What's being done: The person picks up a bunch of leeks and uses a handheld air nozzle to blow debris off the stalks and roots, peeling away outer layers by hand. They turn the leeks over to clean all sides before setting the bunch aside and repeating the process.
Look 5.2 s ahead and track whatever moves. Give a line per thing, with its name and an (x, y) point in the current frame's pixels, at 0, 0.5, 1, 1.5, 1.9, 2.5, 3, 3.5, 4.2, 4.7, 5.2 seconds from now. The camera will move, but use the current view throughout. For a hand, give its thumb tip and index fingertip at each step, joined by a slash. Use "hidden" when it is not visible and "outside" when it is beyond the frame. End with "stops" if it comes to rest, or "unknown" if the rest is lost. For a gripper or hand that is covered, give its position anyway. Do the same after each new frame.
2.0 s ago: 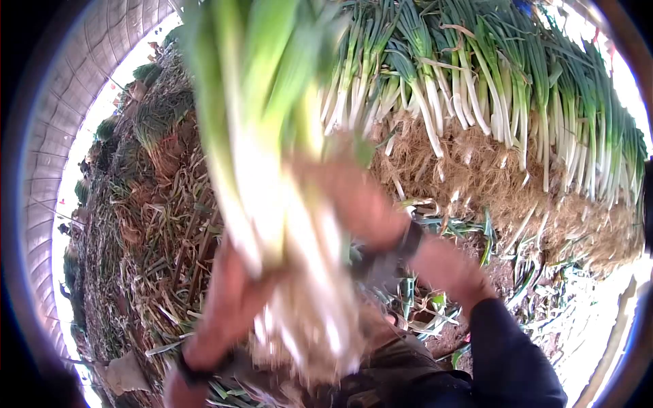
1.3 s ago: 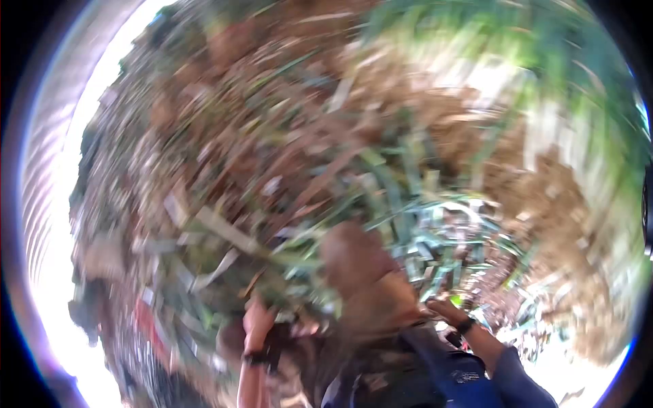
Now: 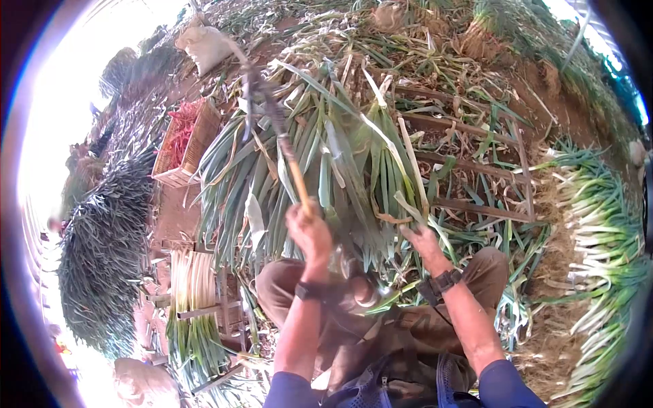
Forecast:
air nozzle with hose: (265, 100) (276, 155) (391, 160) (332, 189) (363, 204) (474, 256) (489, 294) (487, 289) (340, 284) (365, 280) (369, 281)
bunch of unpeeled leeks: (332, 163) (343, 164) (407, 173) (382, 186) (378, 174) stops
single leek: hidden hidden hidden hidden hidden hidden hidden hidden (375, 166) (375, 163) (387, 178)
left hand: (315, 204)/(314, 202) (342, 197)/(337, 189) (431, 233)/(424, 213) (336, 246)/(330, 234) (380, 289)/(373, 267) (428, 341)/(434, 306) (464, 351)/(482, 295) (465, 334)/(481, 291) (352, 334)/(328, 295) (369, 332)/(350, 293) (375, 332)/(355, 292)
right hand: (403, 225)/(404, 215) (366, 201)/(361, 200) (459, 236)/(455, 234) (426, 259)/(422, 247) (487, 244)/(495, 226) (453, 287)/(446, 282) (461, 335)/(458, 318) (472, 342)/(464, 323) (370, 199)/(385, 184) (381, 183)/(393, 180) (391, 210)/(415, 174)

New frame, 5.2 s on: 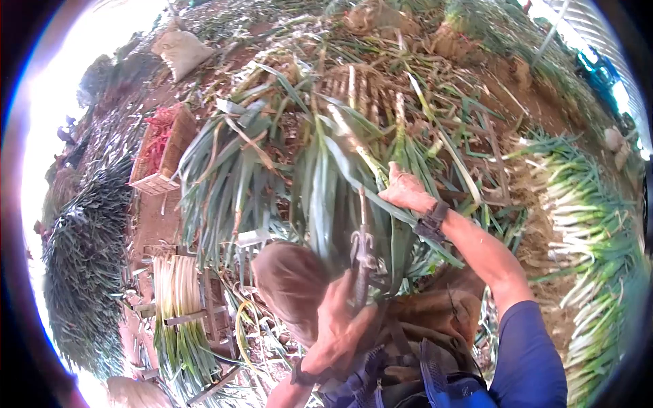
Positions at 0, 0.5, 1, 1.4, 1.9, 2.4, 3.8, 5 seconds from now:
air nozzle with hose: (362, 255) (396, 280) (405, 277) (380, 216) (382, 197) (384, 195) (370, 147) (381, 154)
single leek: (370, 163) (393, 207) (401, 209) (402, 214) (405, 218) (413, 211) (466, 165) (476, 169)
left hand: (373, 305)/(349, 268) (397, 324)/(384, 293) (405, 318)/(390, 288) (389, 245)/(373, 233) (387, 216)/(374, 207) (389, 222)/(373, 208) (379, 181)/(355, 159) (387, 188)/(364, 163)
right hand: (375, 192)/(396, 159) (402, 247)/(418, 212) (405, 253)/(420, 218) (408, 263)/(416, 232) (416, 264)/(418, 239) (425, 261)/(418, 237) (457, 182)/(473, 166) (393, 161)/(413, 141)

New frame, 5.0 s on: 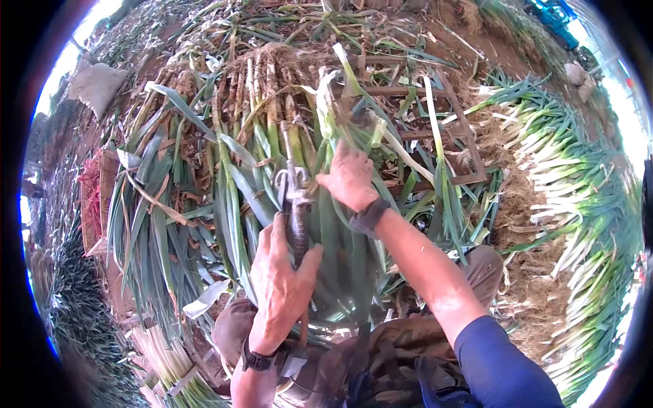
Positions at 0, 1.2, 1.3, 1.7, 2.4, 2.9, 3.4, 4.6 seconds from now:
air nozzle with hose: (295, 194) (310, 219) (328, 232) (350, 235) (348, 204) (336, 189) (336, 214) (358, 243)
single leek: hidden (343, 144) (348, 151) (361, 181) (363, 223) (371, 221) (418, 161) (422, 166)
single leek: hidden hidden hidden hidden hidden hidden (368, 184) (354, 198)
left hand: (313, 248)/(275, 214) (323, 268)/(297, 234) (334, 280)/(313, 244) (357, 283)/(338, 251) (361, 239)/(338, 221) (351, 227)/(329, 209) (346, 258)/(324, 226) (369, 281)/(345, 254)
right hand: (324, 171)/(346, 137) (348, 185)/(365, 163) (357, 193)/(372, 173) (367, 234)/(376, 200) (380, 283)/(385, 241) (384, 264)/(375, 238) (436, 188)/(438, 156) (378, 257)/(377, 229)

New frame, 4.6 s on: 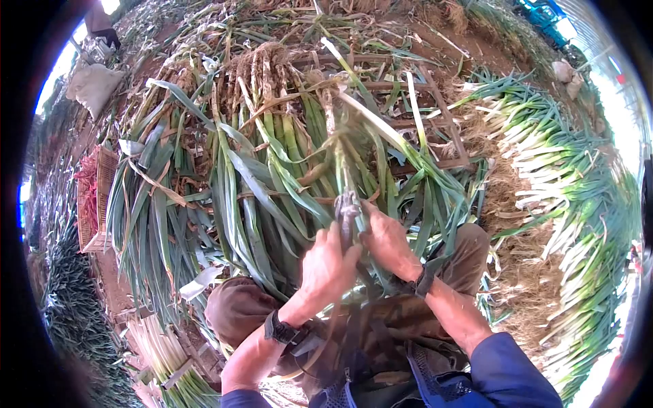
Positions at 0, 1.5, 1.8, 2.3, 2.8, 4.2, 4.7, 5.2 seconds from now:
air nozzle with hose: (347, 211) (329, 180) (330, 152) (333, 175) (330, 177) (335, 217) (343, 173) (344, 166)
single leek: (342, 168) (340, 195) (346, 206) (353, 199) (459, 98) (422, 119) stops
single leek: hidden hidden hidden hidden hidden (343, 202) (355, 215) (442, 126)
left hand: (359, 246)/(335, 224) (343, 206)/(325, 200) (342, 176)/(326, 179) (346, 200)/(326, 194) (349, 214)/(323, 188) (347, 253)/(323, 231) (356, 198)/(335, 191) (360, 198)/(332, 182)
right hand: (366, 227)/(364, 201) (347, 239)/(355, 222) (359, 245)/(363, 225) (360, 224)/(360, 204) (455, 123)/(447, 110) (357, 241)/(351, 225) (372, 256)/(363, 235) (443, 172)/(440, 160)

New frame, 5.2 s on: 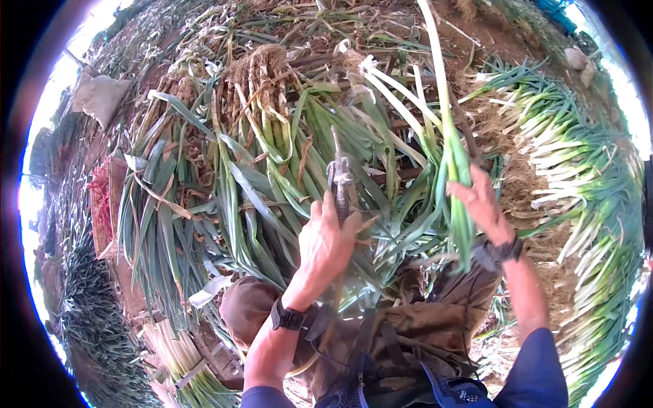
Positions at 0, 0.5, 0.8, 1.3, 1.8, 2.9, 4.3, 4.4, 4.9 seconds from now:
air nozzle with hose: (340, 178) (242, 179) (231, 194) (270, 228) (296, 242) (292, 221) (285, 209) (287, 216) (257, 220)
single leek: (449, 128) (430, 114) stops
thin leek: (258, 133) (258, 133) (258, 133) (275, 169) (299, 184) (316, 211) (346, 199) (330, 186) (92, 221)
left hand: (357, 213)/(329, 195) (269, 208)/(237, 196) (257, 223)/(228, 211) (287, 267)/(267, 244) (308, 282)/(296, 259) (307, 252)/(288, 236) (305, 245)/(282, 226) (306, 250)/(284, 229) (302, 272)/(278, 241)
right hand: (449, 181)/(446, 166) (342, 171)/(339, 160) (279, 198)/(286, 179) (302, 204)/(309, 203) (335, 228)/(330, 223) (350, 269)/(345, 252) (356, 248)/(357, 238) (331, 241)/(331, 219) (89, 230)/(95, 225)

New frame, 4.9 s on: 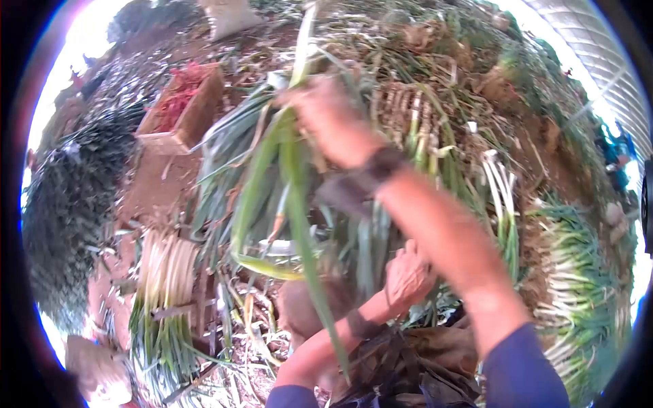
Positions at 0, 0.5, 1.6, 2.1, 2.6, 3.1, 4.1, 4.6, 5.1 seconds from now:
air nozzle with hose: (422, 214) (400, 203) (426, 232) (440, 241) (443, 240) (436, 212) (400, 190) (417, 203) (443, 235)
thin leek: (296, 87) (291, 165) stops
single leek: hidden hidden (427, 195) (444, 222) (450, 237) (440, 273) (485, 206) stops
single leek: hidden hidden hidden hidden hidden hidden (437, 165) (428, 163) (444, 218)
left hand: (440, 267)/(431, 237) (416, 239)/(388, 214) (430, 267)/(408, 241) (443, 274)/(427, 254) (449, 267)/(432, 249) (440, 238)/(424, 231) (416, 227)/(382, 202) (428, 241)/(403, 216) (447, 264)/(432, 250)
right hand: (284, 90)/(286, 93) (445, 135)/(433, 118) (442, 231)/(444, 205) (456, 271)/(463, 237) (460, 291)/(469, 255) (449, 326)/(458, 295) (448, 202)/(451, 190) (416, 190)/(430, 179) (440, 259)/(450, 232)

